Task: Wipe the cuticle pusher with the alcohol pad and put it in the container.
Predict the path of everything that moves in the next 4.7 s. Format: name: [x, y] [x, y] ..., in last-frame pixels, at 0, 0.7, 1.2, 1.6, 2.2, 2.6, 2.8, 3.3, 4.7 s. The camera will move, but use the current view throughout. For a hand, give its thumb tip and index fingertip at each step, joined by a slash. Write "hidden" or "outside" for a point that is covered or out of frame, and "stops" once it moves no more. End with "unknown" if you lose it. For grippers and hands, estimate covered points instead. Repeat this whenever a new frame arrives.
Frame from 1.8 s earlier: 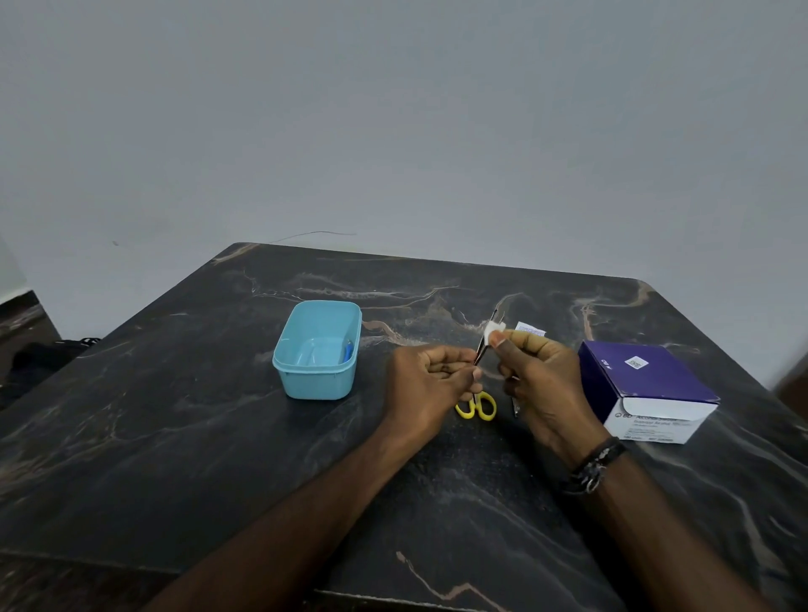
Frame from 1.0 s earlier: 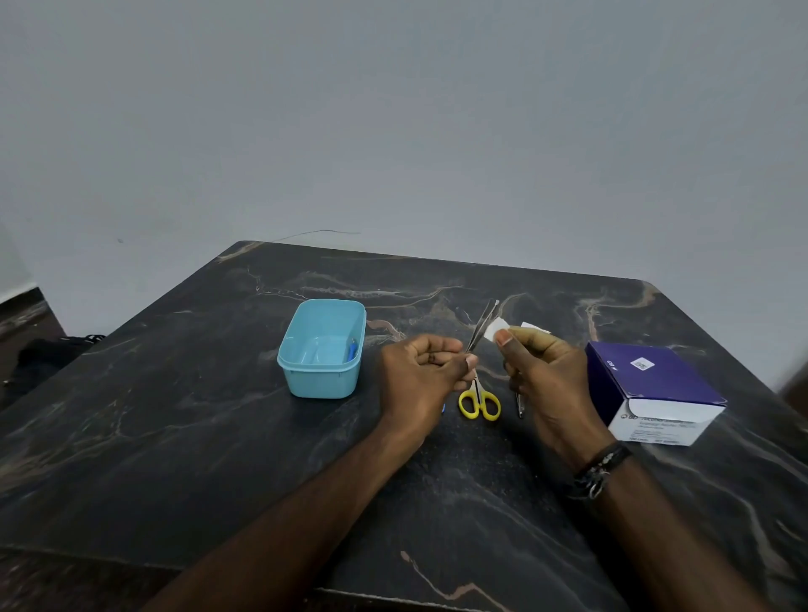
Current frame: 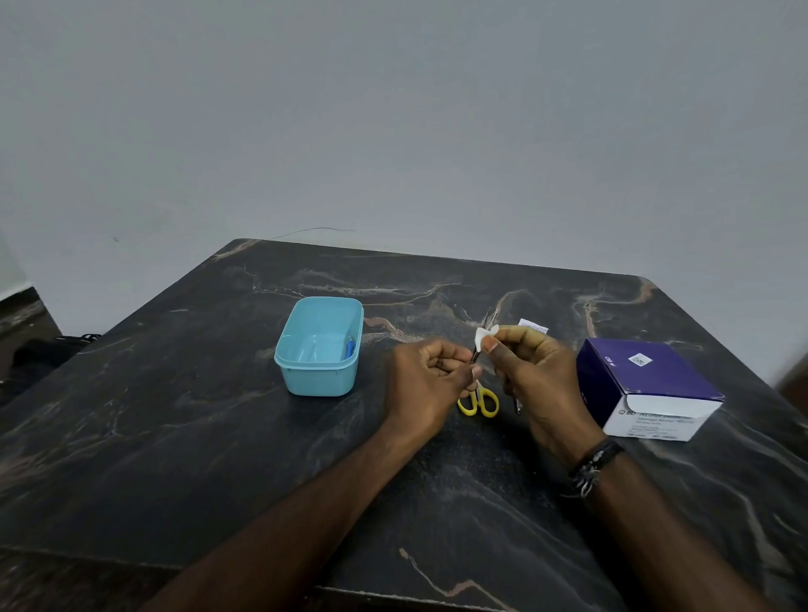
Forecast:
metal tweezers: [482, 339] [486, 344] [489, 349] [486, 343] [494, 349] [494, 349] [487, 348] [488, 346] [462, 355]
white alcohol pad: [485, 337] [486, 340] [495, 332] [488, 339] [505, 328] [506, 326] [492, 334] [492, 335] [483, 342]
left hand: [478, 366]/[468, 356] [476, 372]/[473, 362] [479, 373]/[475, 365] [481, 373]/[473, 364] [485, 379]/[478, 370] [485, 379]/[478, 370] [481, 374]/[473, 364] [482, 374]/[474, 366] [463, 345]/[455, 324]
right hand: [485, 338]/[486, 334] [486, 340]/[481, 341] [494, 334]/[489, 334] [487, 337]/[484, 338] [504, 327]/[496, 328] [505, 328]/[497, 327] [492, 335]/[485, 337] [491, 336]/[484, 338] [488, 340]/[479, 341]

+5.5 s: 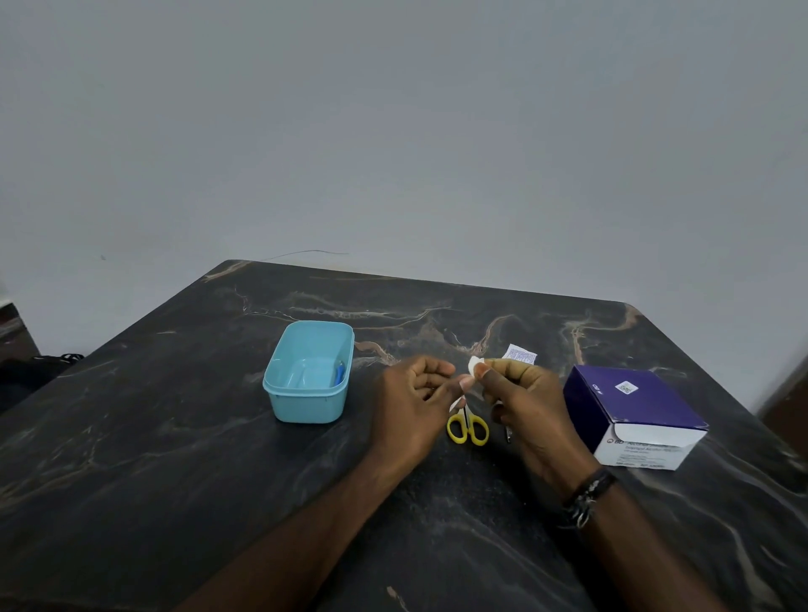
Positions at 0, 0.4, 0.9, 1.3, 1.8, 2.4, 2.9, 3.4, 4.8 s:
left hand: [468, 379]/[454, 372] [471, 390]/[467, 394] [471, 391]/[472, 401] [472, 391]/[470, 396] [469, 399]/[464, 409] [468, 396]/[465, 401] [465, 389]/[465, 392] [465, 387]/[468, 390] [450, 392]/[448, 405]

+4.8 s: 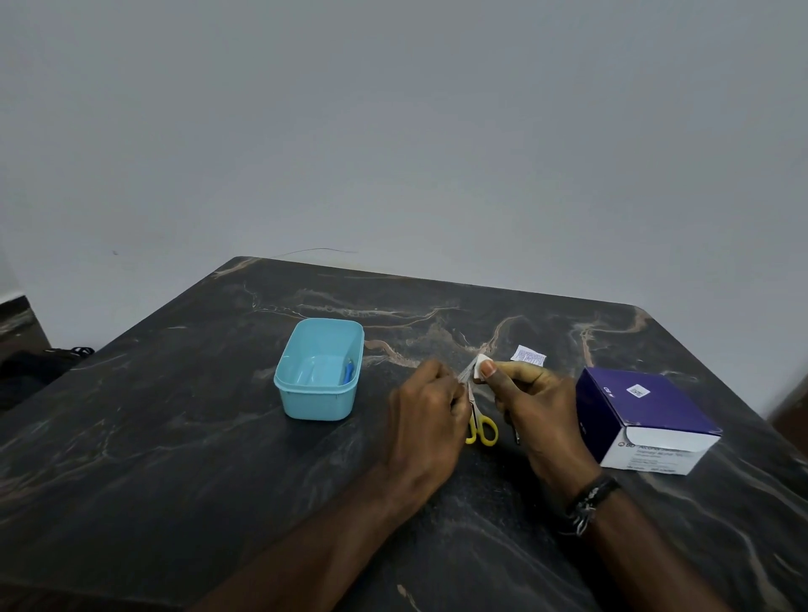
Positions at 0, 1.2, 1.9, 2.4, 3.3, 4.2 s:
metal tweezers: [467, 374] [494, 382] [466, 358] [453, 356] [476, 364] [330, 313]
white alcohol pad: [482, 367] [505, 357] [522, 349] [489, 362] [494, 358] [513, 351]
left hand: [461, 392]/[458, 405] [485, 396]/[486, 401] [470, 370]/[456, 340] [463, 365]/[460, 351] [475, 383]/[463, 374] [320, 322]/[304, 334]
right hand: [485, 362]/[479, 369] [506, 353]/[493, 363] [523, 345]/[510, 354] [492, 362]/[479, 363] [498, 354]/[486, 358] [516, 348]/[505, 355]

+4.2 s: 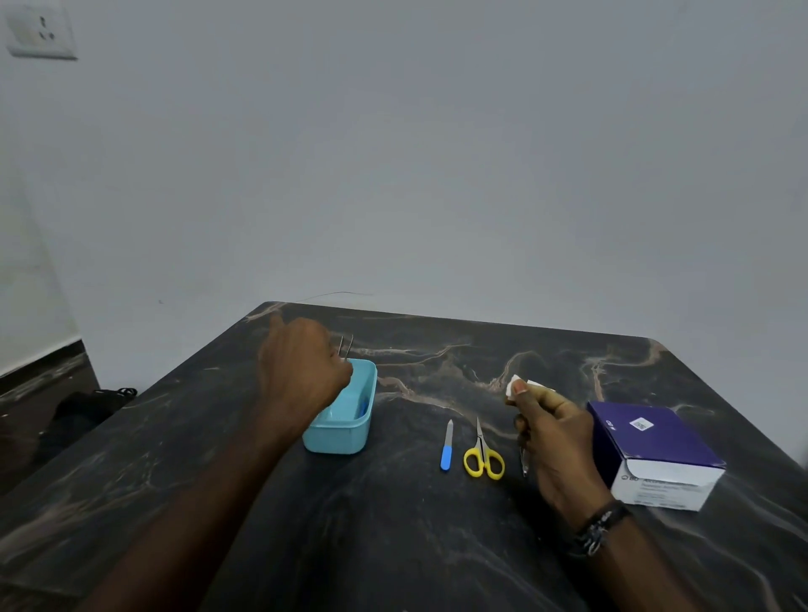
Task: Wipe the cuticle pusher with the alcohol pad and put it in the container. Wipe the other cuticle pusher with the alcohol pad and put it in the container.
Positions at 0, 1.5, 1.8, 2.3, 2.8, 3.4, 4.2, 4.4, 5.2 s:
metal tweezers: [343, 353] [350, 408] stops
blue-handled metal cuticle pusher: [448, 445] hidden [454, 430] [450, 407] [497, 401] [492, 406] [491, 412] [493, 412] [497, 417]
left hand: [336, 362]/[321, 373] [445, 432]/[440, 419] [443, 432]/[438, 422] [451, 406]/[443, 417] [493, 413]/[496, 408] [491, 415]/[491, 409] [482, 418]/[489, 420] [485, 420]/[491, 421] [491, 424]/[495, 428]
right hand: [516, 383]/[505, 389] [511, 388]/[504, 388] [512, 391]/[504, 387] [508, 393]/[504, 386] [507, 392]/[497, 386] [503, 395]/[493, 391] [498, 395]/[485, 405] stops

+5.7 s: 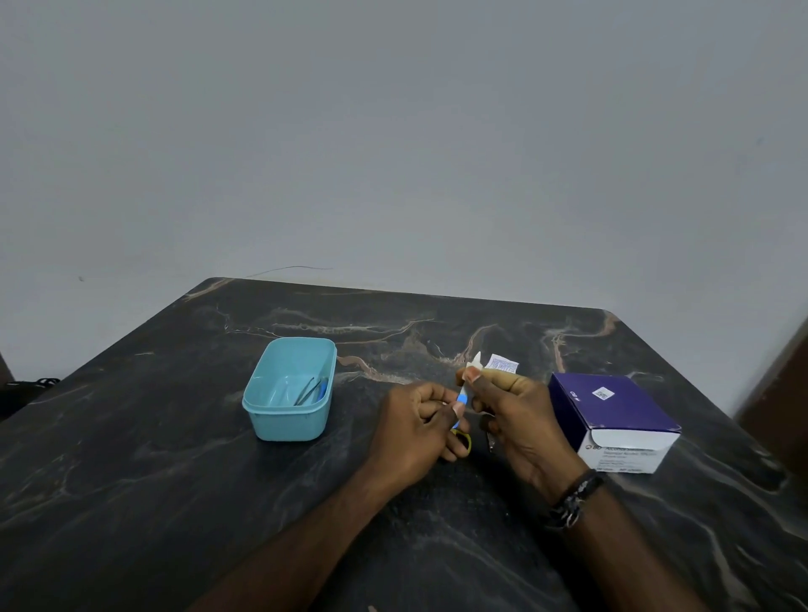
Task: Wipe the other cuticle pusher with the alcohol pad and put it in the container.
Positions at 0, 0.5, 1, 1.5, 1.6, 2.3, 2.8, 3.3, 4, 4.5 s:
white alcohol pad: [473, 368] [485, 360] [485, 363] [488, 362] [488, 361] [451, 383] [469, 368] [461, 371] [461, 372] [454, 378]
blue-handled metal cuticle pusher: [463, 392] [465, 398] [464, 399] [466, 403] [466, 401] [421, 373] [441, 384] [450, 387] stops
left hand: [457, 401]/[462, 403] [459, 404]/[461, 403] [458, 405]/[460, 407] [459, 407]/[461, 407] [459, 407]/[461, 406] [429, 370]/[429, 370] [447, 383]/[450, 388] [455, 397]/[452, 394] [458, 398]/[454, 398] [457, 399]/[455, 404]
right hand: [467, 369]/[454, 379] [485, 356]/[468, 365] [485, 359]/[470, 368] [486, 359]/[470, 371] [488, 358]/[472, 369] [446, 383]/[437, 401] [472, 364]/[456, 362] [463, 367]/[446, 376] [466, 364]/[449, 387] [455, 376]/[448, 383]

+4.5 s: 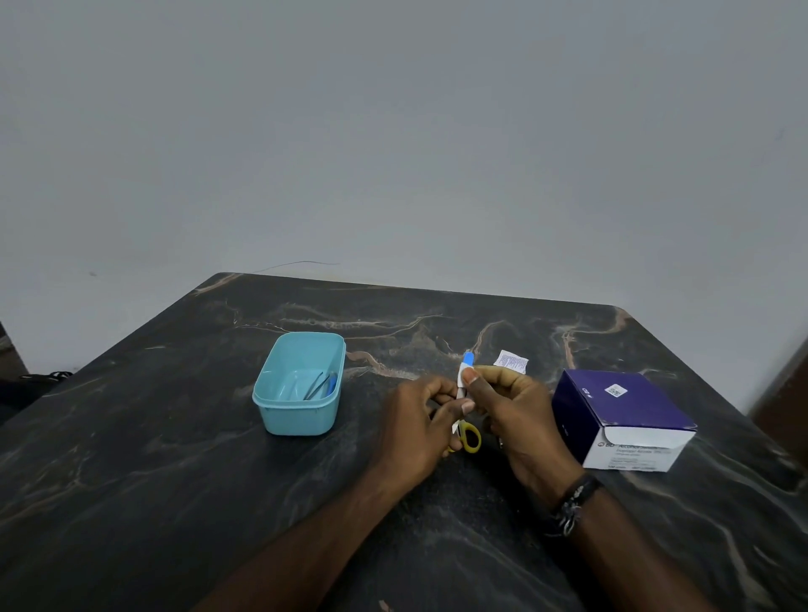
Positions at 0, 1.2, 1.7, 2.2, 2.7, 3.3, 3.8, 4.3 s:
white alcohol pad: [465, 374] [479, 368] [477, 370] [473, 374] [482, 367] [459, 381] [459, 381] [469, 374]
left hand: [468, 395]/[466, 399] [471, 398]/[473, 407] [468, 398]/[469, 408] [467, 400]/[466, 410] [455, 393]/[458, 399] [452, 396]/[446, 412] [445, 410]/[442, 420] [453, 402]/[449, 417]
right hand: [465, 371]/[459, 379] [475, 366]/[467, 381] [472, 369]/[466, 385] [470, 374]/[463, 389] [477, 369]/[467, 381] [456, 382]/[444, 396] [454, 379]/[445, 395] [467, 374]/[454, 387]

